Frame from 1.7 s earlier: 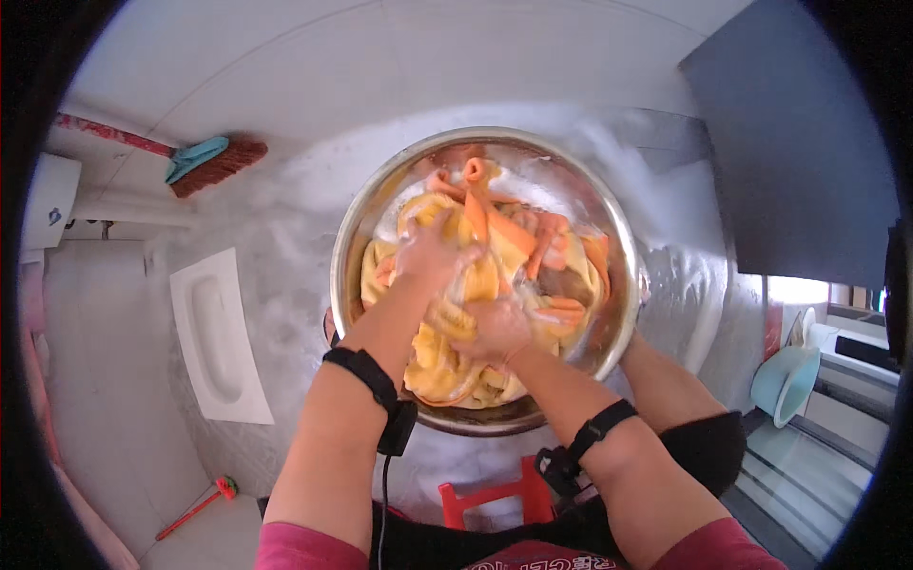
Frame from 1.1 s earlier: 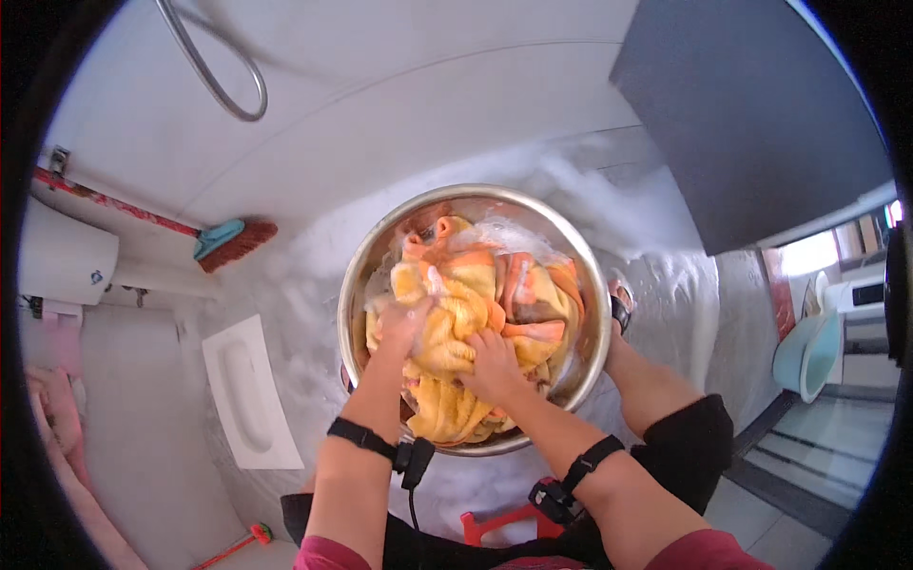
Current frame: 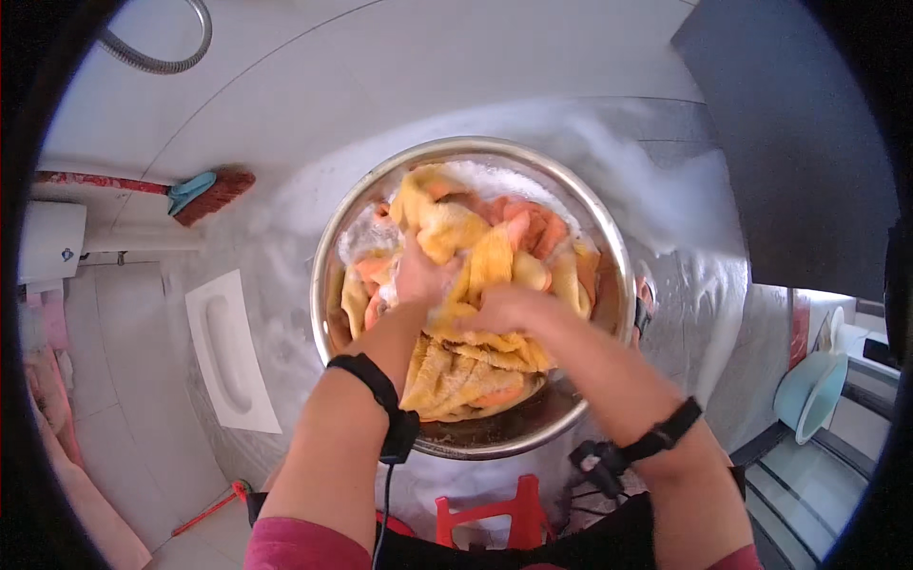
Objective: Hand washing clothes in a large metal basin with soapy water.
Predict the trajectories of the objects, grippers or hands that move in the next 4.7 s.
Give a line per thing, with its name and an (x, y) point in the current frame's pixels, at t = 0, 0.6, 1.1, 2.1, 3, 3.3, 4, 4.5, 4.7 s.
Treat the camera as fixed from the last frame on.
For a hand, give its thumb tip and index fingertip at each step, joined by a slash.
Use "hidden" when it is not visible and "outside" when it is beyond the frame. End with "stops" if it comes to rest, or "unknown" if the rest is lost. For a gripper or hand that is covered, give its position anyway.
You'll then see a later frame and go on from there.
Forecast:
bundle of yellow, orange and pink clothes: (464, 292) (449, 325) (463, 324) (468, 320) (448, 292) (459, 289) (464, 331) (506, 340) (525, 343)
left hand: (455, 254)/(409, 230) (455, 393)/(440, 366) (470, 331)/(438, 301) (451, 373)/(428, 364) (501, 342)/(487, 333) (515, 349)/(501, 337) (477, 415)/(481, 394) outside (408, 428)/(407, 378)
right hand: (458, 338)/(488, 317) (428, 344)/(440, 306) (454, 420)/(471, 400) (468, 394)/(484, 371) (440, 288)/(452, 245) (429, 217)/(442, 180) (471, 398)/(488, 371) (458, 397)/(478, 351) (475, 413)/(488, 391)

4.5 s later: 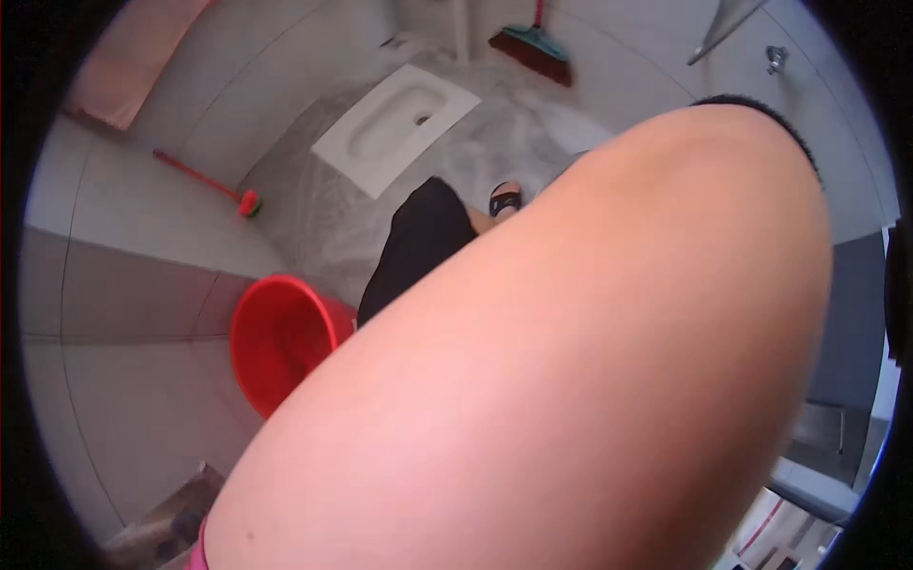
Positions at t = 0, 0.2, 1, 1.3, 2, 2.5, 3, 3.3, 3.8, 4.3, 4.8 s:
bundle of yellow, orange and pink clothes: (657, 283) (664, 292) (622, 270) (645, 266) (622, 275) (652, 271) (649, 271) (629, 259) (619, 248) (654, 267) (638, 272)
left hand: (702, 228)/(698, 221) (674, 244)/(680, 232) (568, 282)/(569, 239) (612, 229)/(600, 202) (614, 224)/(594, 210) (636, 295)/(641, 278) (590, 358)/(593, 344) (592, 313)/(589, 302) (604, 281)/(607, 269) (617, 226)/(599, 210) (616, 280)/(613, 261)
right hand: (606, 290)/(629, 281) (596, 310)/(608, 308) (532, 287)/(541, 276) (546, 282)/(558, 275) (563, 297)/(572, 296) (588, 356)/(593, 351) (612, 321)/(639, 303) (611, 277)/(627, 273) (591, 210)/(600, 193) (624, 291)/(630, 292) (602, 314)/(611, 312)

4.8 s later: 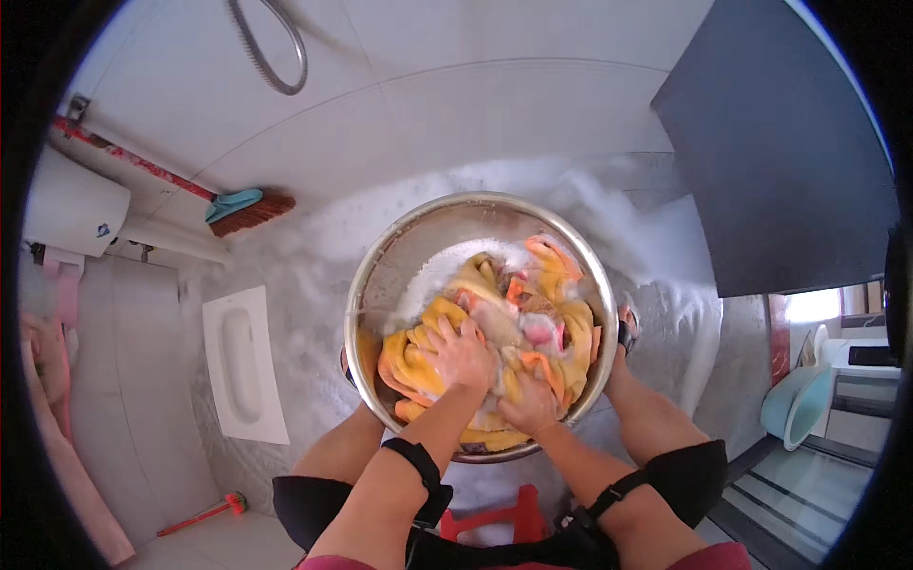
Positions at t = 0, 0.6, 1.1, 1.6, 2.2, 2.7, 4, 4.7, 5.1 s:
bundle of yellow, orange and pink clothes: (488, 346) (493, 337) (512, 377) (513, 412) (513, 412) (513, 412) (482, 347) (487, 357) (480, 350)
left hand: (487, 344)/(468, 328) (459, 284)/(449, 280) (481, 363)/(474, 336) (480, 391)/(495, 349) (494, 545)/(552, 532) (512, 569)/(573, 560) (474, 378)/(445, 338) (509, 356)/(483, 314) (488, 278)/(460, 266)
right hand: (499, 400)/(510, 379) (478, 320)/(483, 305) (491, 417)/(509, 403) (504, 421)/(514, 381) (551, 508)/(501, 479) (542, 558)/(513, 549) (449, 320)/(459, 312) (497, 407)/(511, 400) (476, 312)/(488, 309)

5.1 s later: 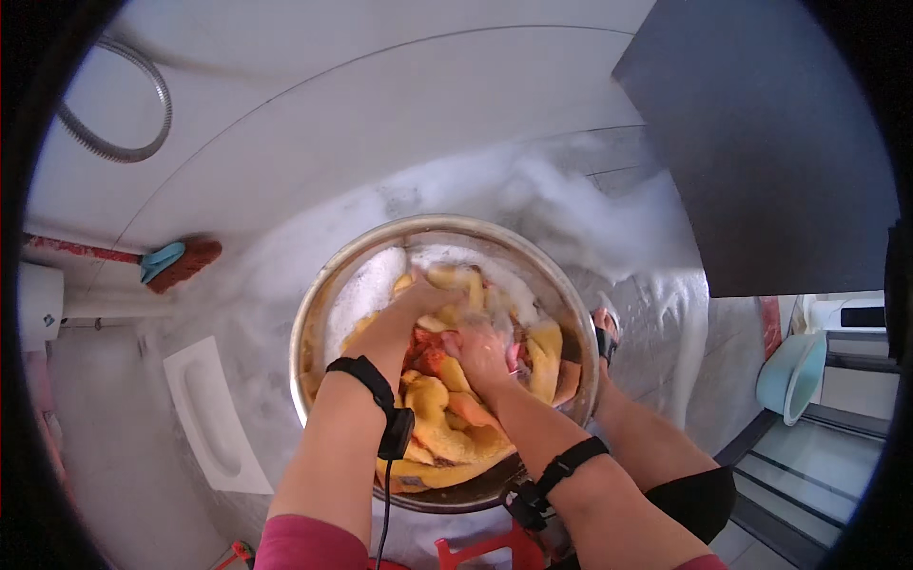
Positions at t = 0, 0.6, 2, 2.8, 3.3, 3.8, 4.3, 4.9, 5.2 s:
bundle of yellow, orange and pink clothes: (454, 378) (469, 410) (455, 411) (450, 379) (445, 387) (466, 398) (457, 381) (475, 417) (469, 440)
left hand: (454, 294)/(423, 280) (452, 382)/(445, 357) (453, 452)/(451, 438) (443, 419)/(444, 408) (372, 354)/(362, 360) (381, 323)/(374, 330) (372, 354)/(370, 355) (465, 466)/(453, 457) (491, 502)/(481, 491)
right hand: (442, 339)/(456, 334) (445, 471)/(466, 415) (406, 448)/(415, 426) (415, 427)/(426, 399) (419, 362)/(425, 315) (479, 471)/(494, 441) (446, 378)/(469, 361) (475, 442)/(486, 409) (476, 462)/(499, 406)

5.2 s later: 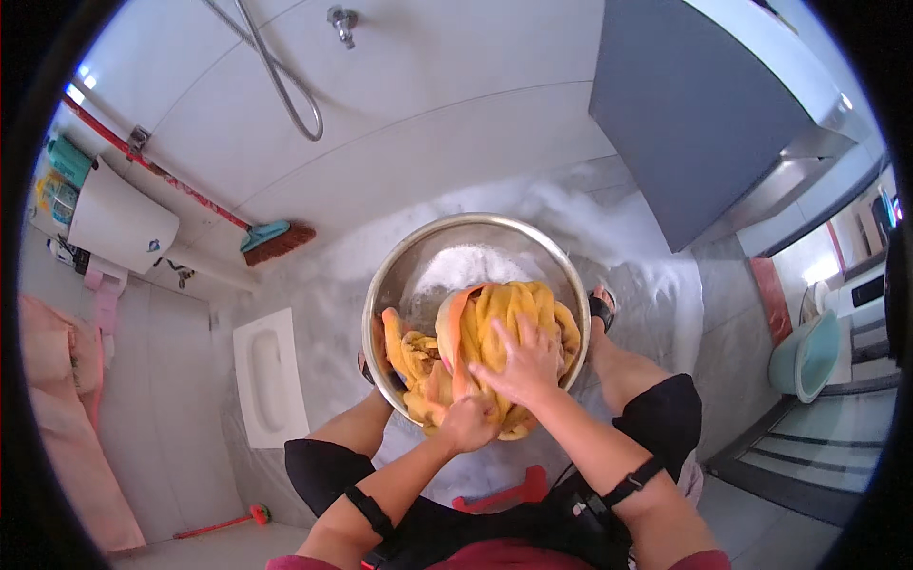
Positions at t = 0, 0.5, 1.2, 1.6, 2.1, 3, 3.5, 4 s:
left hand: (497, 422)/(490, 416) (500, 387)/(492, 392) (490, 353)/(486, 357) (479, 329)/(442, 295) (490, 289)/(465, 277) (467, 335)/(455, 323) (459, 401)/(444, 385) (443, 379)/(428, 371)
right hand: (485, 371)/(503, 325) (477, 353)/(478, 323) (460, 296)/(477, 278) (462, 408)/(468, 393) (460, 380)/(473, 364) (467, 398)/(480, 377) (485, 420)/(488, 402) (478, 421)/(486, 415)

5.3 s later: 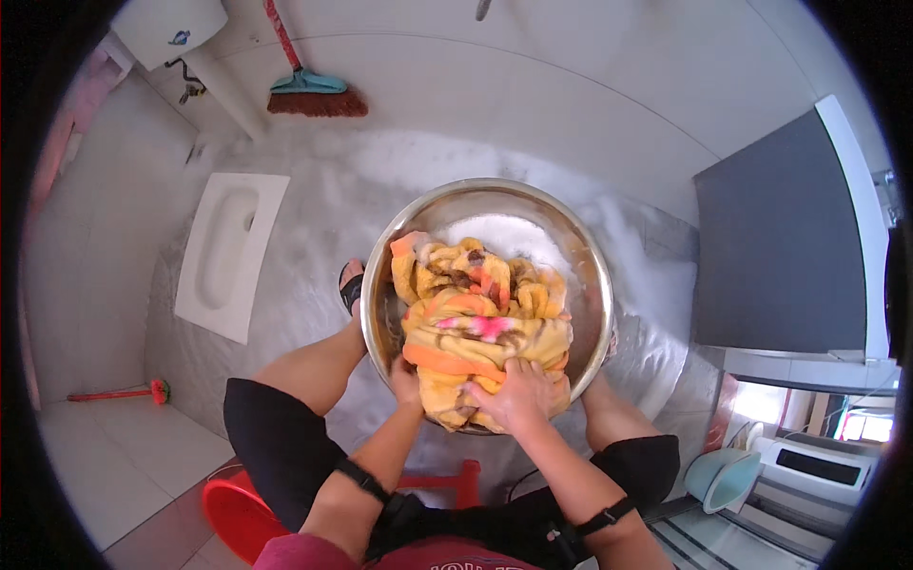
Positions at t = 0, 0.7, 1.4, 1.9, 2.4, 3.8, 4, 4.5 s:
bundle of yellow, orange and pink clothes: (481, 328) (515, 311) (507, 322) (513, 315) (510, 338) (523, 335) (511, 329) (488, 312)
left hand: (442, 353)/(433, 341) (537, 271)/(528, 256) (521, 351)/(494, 334) (488, 350)/(476, 339) (474, 285)/(462, 249) (494, 424)/(497, 403) (486, 422)/(482, 406) (538, 409)/(541, 402)
right hand: (488, 387)/(523, 372) (537, 290)/(556, 294) (535, 273)/(545, 281) (498, 351)/(507, 344) (477, 411)/(493, 392) (515, 399)/(532, 371) (513, 405)/(523, 378) (545, 343)/(549, 329)

